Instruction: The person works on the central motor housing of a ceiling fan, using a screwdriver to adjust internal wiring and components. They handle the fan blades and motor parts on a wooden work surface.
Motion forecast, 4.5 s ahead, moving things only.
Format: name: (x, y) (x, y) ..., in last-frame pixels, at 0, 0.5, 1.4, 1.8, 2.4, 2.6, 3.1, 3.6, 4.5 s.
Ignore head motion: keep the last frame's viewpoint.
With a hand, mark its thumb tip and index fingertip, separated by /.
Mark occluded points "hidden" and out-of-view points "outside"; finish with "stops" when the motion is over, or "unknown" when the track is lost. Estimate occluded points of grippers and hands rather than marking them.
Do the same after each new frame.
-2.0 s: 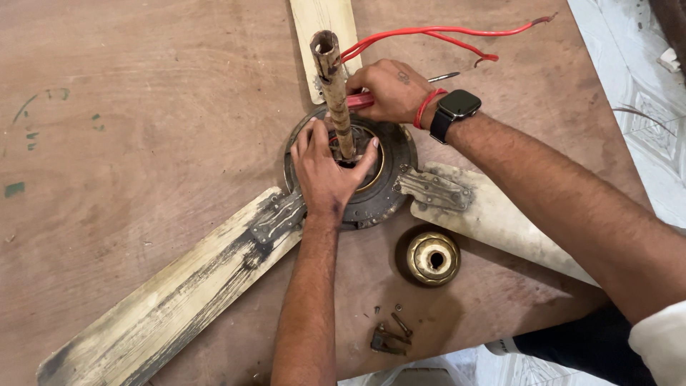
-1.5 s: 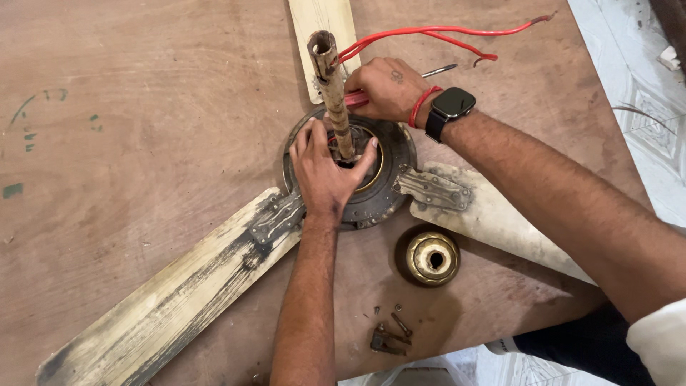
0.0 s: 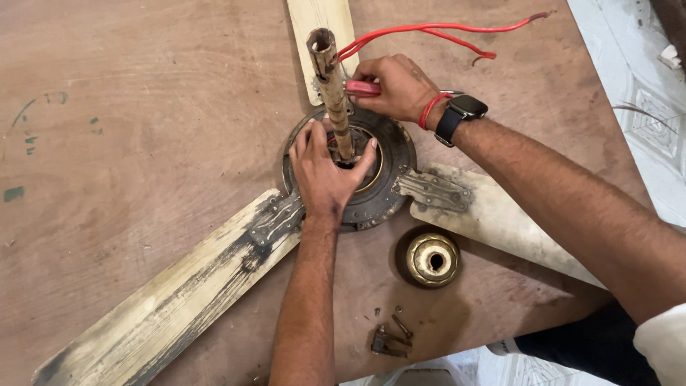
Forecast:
red-handled screwdriver: (369, 89) (369, 94) (363, 102) stops
right hand: (358, 99)/(356, 86) (358, 107)/(358, 95) (357, 109)/(361, 102) (343, 114)/(355, 100) (348, 114)/(350, 97) (347, 114)/(349, 99) (348, 113)/(354, 98) (348, 114)/(357, 102) (346, 113)/(350, 99)

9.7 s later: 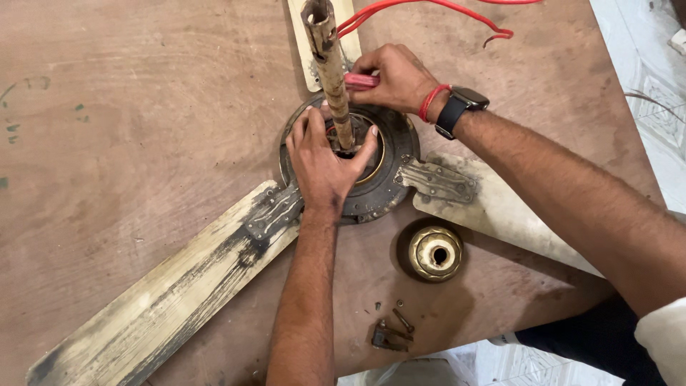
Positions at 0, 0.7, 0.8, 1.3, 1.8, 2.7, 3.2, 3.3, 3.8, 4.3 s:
red-handled screwdriver: (367, 81) (372, 88) (371, 90) (371, 93) (370, 95) (370, 97) (369, 77) (367, 78) (363, 87) (357, 92)
right hand: (349, 95)/(356, 82) (360, 103)/(366, 89) (360, 103)/(366, 92) (359, 103)/(365, 92) (360, 101)/(368, 97) (359, 100)/(363, 94) (355, 88)/(363, 75) (356, 90)/(359, 79) (360, 100)/(353, 86) (349, 103)/(359, 93)

